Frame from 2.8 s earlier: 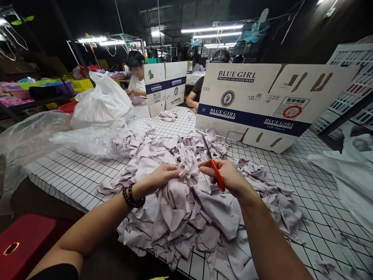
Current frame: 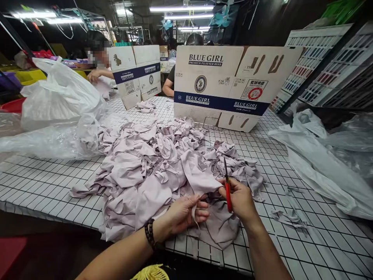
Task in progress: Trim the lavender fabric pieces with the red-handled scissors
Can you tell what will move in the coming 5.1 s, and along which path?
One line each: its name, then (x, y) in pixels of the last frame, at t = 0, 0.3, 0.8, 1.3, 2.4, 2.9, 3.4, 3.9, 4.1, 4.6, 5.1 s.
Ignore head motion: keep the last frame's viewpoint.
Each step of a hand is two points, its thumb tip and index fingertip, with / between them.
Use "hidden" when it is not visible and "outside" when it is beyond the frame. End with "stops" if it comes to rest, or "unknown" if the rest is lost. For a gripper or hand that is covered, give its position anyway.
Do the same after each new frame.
red and yellow handled scissors: (227, 187) (233, 186) (221, 196) (240, 203) (222, 212) (224, 215) (224, 214) (229, 199) (235, 202) (251, 192) (195, 178)
lavender fabric piece: (199, 180) (205, 182) (201, 181) (205, 180) (201, 183) (200, 184) (200, 184) (204, 186) (205, 185) (207, 179) (187, 182)
left hand: (199, 193)/(202, 199) (208, 203)/(209, 207) (210, 195)/(211, 204) (206, 185)/(205, 196) (205, 194)/(204, 205) (207, 193)/(206, 206) (207, 194)/(207, 207) (215, 225)/(217, 228) (185, 169)/(188, 172) (179, 164)/(183, 161) (187, 175)/(185, 178)
right hand: (215, 186)/(217, 182) (221, 185)/(223, 182) (205, 193)/(207, 190) (218, 202)/(224, 200) (212, 210)/(222, 212) (215, 213)/(226, 218) (214, 212)/(232, 223) (213, 195)/(216, 197) (218, 198)/(223, 200) (233, 187)/(236, 186) (187, 179)/(193, 178)

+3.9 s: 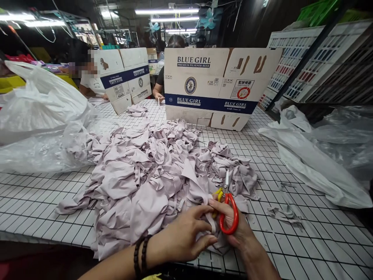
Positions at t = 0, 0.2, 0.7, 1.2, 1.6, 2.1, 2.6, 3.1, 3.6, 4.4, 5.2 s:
red and yellow handled scissors: (226, 202) (232, 204) (246, 192) (191, 183) (206, 182) (220, 183) (230, 198) (225, 214) (220, 212) (218, 215) (226, 192)
lavender fabric piece: (199, 191) (201, 189) (202, 183) (182, 188) (187, 181) (201, 187) (204, 195) (205, 207) (200, 208) (199, 211) (194, 200)
left hand: (213, 232)/(216, 234) (179, 173)/(183, 176) (173, 169)/(177, 166) (182, 180)/(180, 183) (176, 176)/(176, 180) (196, 182)/(202, 189) (193, 189)/(200, 196) (203, 195)/(204, 209) (199, 196)/(202, 206) (198, 197)/(203, 209) (208, 224)/(204, 192)
right hand: (209, 199)/(212, 201) (215, 202)/(220, 203) (229, 189)/(231, 187) (182, 185)/(188, 182) (197, 176)/(200, 175) (207, 176)/(209, 176) (216, 200)/(221, 202) (213, 221)/(228, 220) (211, 216)/(224, 217) (208, 217)/(226, 224) (200, 197)/(204, 200)

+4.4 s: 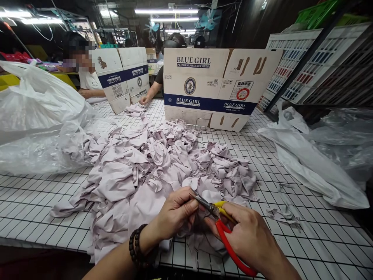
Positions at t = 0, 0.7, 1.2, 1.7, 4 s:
red and yellow handled scissors: (219, 218) (226, 195) (226, 182) hidden (192, 167)
lavender fabric piece: (199, 214) (194, 202) (135, 93) hidden hidden
lavender fabric piece: hidden hidden hidden (161, 135) (163, 171)
left hand: (198, 200)/(204, 212) (209, 227)/(204, 195) (141, 93)/(143, 94) (165, 124)/(165, 122) (142, 178)/(142, 175)
right hand: (208, 220)/(226, 227) (200, 200)/(204, 203) (217, 183)/(212, 194) unknown

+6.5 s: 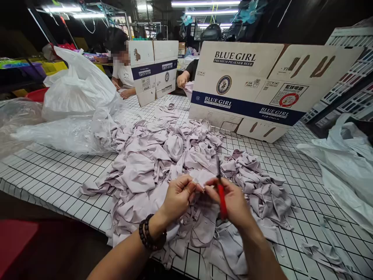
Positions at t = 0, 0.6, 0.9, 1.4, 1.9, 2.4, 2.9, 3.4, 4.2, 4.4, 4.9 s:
red and yellow handled scissors: (221, 189) (218, 204) (219, 205) (221, 205) (221, 206) (251, 189) (212, 193) (234, 230) (214, 194) (228, 206) (219, 209)
lavender fabric piece: (199, 177) (204, 175) (204, 177) (205, 176) (206, 176) (207, 177) (180, 181) (182, 185) (171, 180) stops
left hand: (199, 180)/(201, 192) (203, 187)/(201, 197) (203, 188)/(202, 197) (207, 187)/(204, 198) (208, 186)/(206, 198) (196, 180)/(195, 191) (162, 184)/(160, 183) (209, 203)/(209, 203) (201, 189)/(203, 200) (203, 190)/(204, 198) (203, 194)/(203, 205)
right hand: (205, 188)/(209, 187) (206, 207)/(221, 206) (210, 205)/(224, 208) (213, 206)/(225, 211) (214, 205)/(228, 214) (230, 190)/(239, 197) (209, 196)/(210, 193) (219, 222)/(216, 212) (200, 192)/(202, 194) (213, 207)/(226, 207) (212, 211)/(222, 210)

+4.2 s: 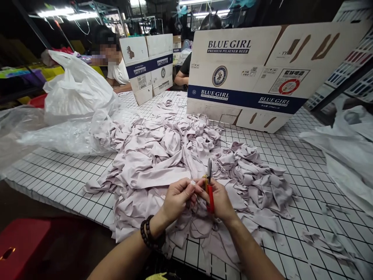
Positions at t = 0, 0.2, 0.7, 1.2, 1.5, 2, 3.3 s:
red and yellow handled scissors: (210, 187) (224, 198) (215, 202) (215, 203) (215, 203) (232, 195) (226, 174)
lavender fabric piece: (166, 176) (163, 174) (163, 175) (162, 177) (162, 179) (164, 178) (165, 98)
left hand: (195, 183)/(199, 193) (197, 183)/(200, 191) (198, 188)/(198, 198) (198, 190)/(202, 199) (197, 190)/(202, 200) (199, 188)/(202, 198) (178, 100)/(178, 102)
right hand: (196, 186)/(199, 187) (209, 200)/(222, 200) (209, 204)/(218, 202) (206, 204)/(220, 206) (207, 204)/(221, 208) (213, 182)/(215, 197) (212, 173)/(216, 179)

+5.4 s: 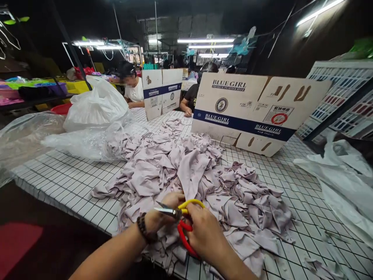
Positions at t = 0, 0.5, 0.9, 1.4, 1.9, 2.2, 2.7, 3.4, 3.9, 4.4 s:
red and yellow handled scissors: (182, 219) (218, 212) (218, 192) (220, 194) (247, 206) (229, 218) (239, 214) (252, 190) (236, 174) (233, 183)
lavender fabric piece: (190, 175) (194, 180) (195, 177) (199, 175) (209, 187) (205, 191) (207, 198) hidden hidden hidden
lavender fabric piece: hidden hidden hidden hidden hidden hidden hidden hidden (199, 141) (192, 181)
left hand: (190, 191)/(193, 200) (193, 209)/(195, 216) (199, 209)/(202, 217) (204, 200)/(209, 211) (196, 191)/(196, 173) (198, 175)/(188, 166) (206, 190)/(208, 178) unknown
right hand: (192, 225)/(183, 220) (201, 208)/(204, 215) (201, 189)/(207, 192) (206, 189)/(211, 193) (222, 205)/(228, 206) (210, 220)/(219, 220) (219, 215)/(226, 215) (231, 188)/(234, 199) (218, 173)/(226, 174) (213, 184)/(217, 183)

